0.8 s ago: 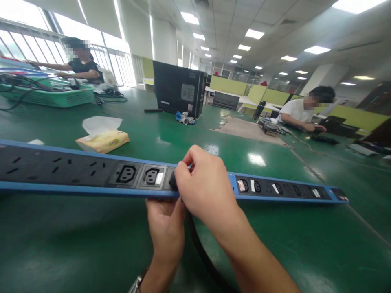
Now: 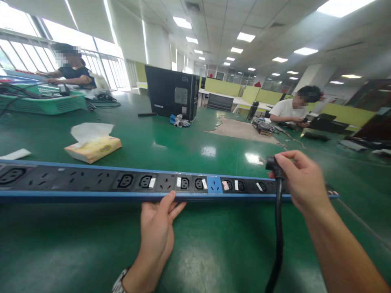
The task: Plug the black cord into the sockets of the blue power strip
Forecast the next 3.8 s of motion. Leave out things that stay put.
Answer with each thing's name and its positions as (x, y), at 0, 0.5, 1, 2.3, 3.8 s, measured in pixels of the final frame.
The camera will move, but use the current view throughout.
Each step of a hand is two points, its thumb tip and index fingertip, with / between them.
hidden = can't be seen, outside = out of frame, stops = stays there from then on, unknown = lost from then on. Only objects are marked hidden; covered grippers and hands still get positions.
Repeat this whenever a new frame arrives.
blue power strip: (211, 186) (219, 201) (214, 210) stops
black power cord with plug: (279, 216) (265, 228) (267, 222) (275, 235) outside
left hand: (175, 191)/(164, 185) (185, 202)/(178, 203) (173, 211)/(173, 223) (212, 223)/(206, 199) (173, 192)/(167, 197)
right hand: (275, 156)/(276, 159) (266, 175)/(264, 180) (257, 183)/(257, 189) (262, 189)/(262, 193) (267, 257)/outside

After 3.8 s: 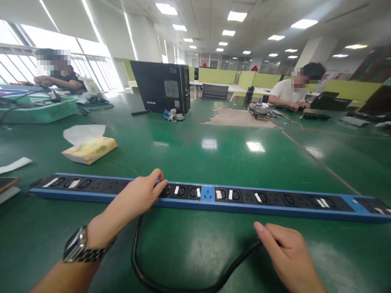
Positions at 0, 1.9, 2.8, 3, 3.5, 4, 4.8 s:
black power cord with plug: (150, 282) (209, 242) (282, 244) (276, 245) (277, 250) outside outside
left hand: (166, 182)/(162, 187) (214, 180)/(208, 185) (203, 182)/(198, 187) stops
right hand: (256, 231)/(275, 260) (299, 271)/(289, 265) (257, 196)/(261, 211) (251, 196)/(254, 211) (255, 195)/(252, 205) (338, 201)/(349, 221) outside/(390, 203)

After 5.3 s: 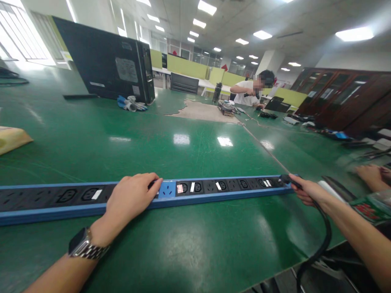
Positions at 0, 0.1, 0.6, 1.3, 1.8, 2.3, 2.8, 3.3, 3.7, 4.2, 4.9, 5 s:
black power cord with plug: (329, 230) (328, 232) (325, 234) (298, 236) (296, 241) (299, 237) (301, 234) (276, 237) (253, 234) (240, 246) (234, 219) (186, 240)
left hand: (162, 180)/(159, 184) (162, 180)/(158, 184) (162, 180)/(159, 184) (161, 180)/(159, 184) (162, 180)/(159, 183) (162, 181)/(159, 184) (162, 180)/(159, 184) (161, 181)/(159, 184) (161, 181)/(158, 185) (160, 180)/(159, 181) (207, 158)/(211, 176) (159, 149)/(165, 172)
right hand: (287, 175)/(294, 188) (284, 175)/(293, 188) (287, 178)/(290, 192) (264, 180)/(265, 191) (259, 177)/(261, 190) unknown

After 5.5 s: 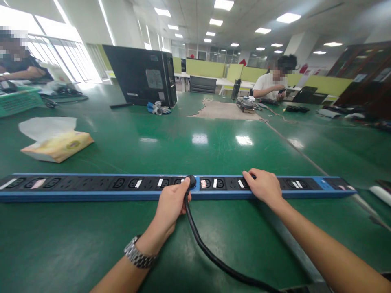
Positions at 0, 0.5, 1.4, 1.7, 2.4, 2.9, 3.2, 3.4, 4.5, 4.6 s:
black power cord with plug: (205, 249) (214, 235) (158, 238) (150, 244) (143, 271) (203, 238) (204, 238) (203, 235) (259, 227) (259, 225)
left hand: (193, 178)/(192, 200) (170, 166)/(176, 185) (106, 169)/(110, 186) (105, 180)/(101, 197) (144, 179)/(140, 201) (195, 180)/(184, 203) (197, 180)/(185, 203) (185, 170)/(179, 186) (186, 173)/(182, 178) (186, 173)/(182, 178)
right hand: (244, 171)/(247, 179) (244, 171)/(248, 181) (244, 171)/(249, 182) (244, 171)/(249, 182) (244, 171)/(249, 182) (244, 171)/(248, 181) (245, 171)/(248, 181) (246, 170)/(247, 173) (233, 176)/(238, 194) (233, 177)/(238, 195)

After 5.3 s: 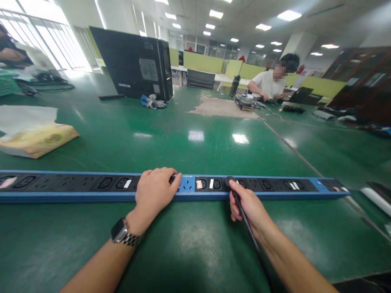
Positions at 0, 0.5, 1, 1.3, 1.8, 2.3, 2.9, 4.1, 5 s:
black power cord with plug: (250, 232) (349, 244) (350, 244) (347, 243) (384, 248) (383, 253) (385, 251) (321, 252) (266, 251)
left hand: (181, 174)/(177, 177) (181, 174)/(177, 177) (181, 173)/(177, 176) (182, 173)/(177, 177) (182, 173)/(177, 177) (183, 173)/(177, 176) (183, 173)/(177, 176) (182, 173)/(178, 176) (240, 184)/(245, 199)
right hand: (229, 180)/(232, 200) (291, 174)/(294, 187) (289, 180)/(296, 194) (286, 181)/(294, 196) (329, 175)/(324, 187) (321, 179)/(330, 192) (313, 171)/(321, 186) (262, 171)/(266, 190) (241, 169)/(246, 174)

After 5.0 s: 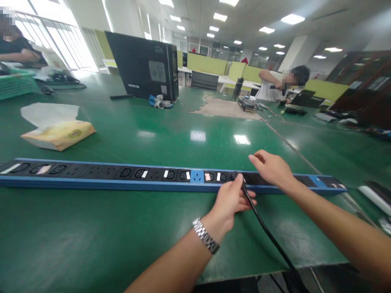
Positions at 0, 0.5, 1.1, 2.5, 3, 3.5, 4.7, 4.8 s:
black power cord with plug: (267, 232) (153, 259) (178, 254) (253, 231) (223, 231) (218, 230) (253, 230) (255, 226)
left hand: (245, 176)/(248, 190) (146, 169)/(143, 182) (177, 171)/(177, 190) (240, 172)/(239, 189) (201, 171)/(198, 190) (201, 172)/(195, 189) (214, 169)/(208, 169) (215, 171)/(207, 172)
right hand: (244, 164)/(248, 170) (243, 168)/(246, 175) (244, 165)/(248, 178) (245, 164)/(248, 176) (245, 164)/(247, 174) (246, 165)/(249, 176) (230, 172)/(232, 174) (230, 171)/(232, 174)

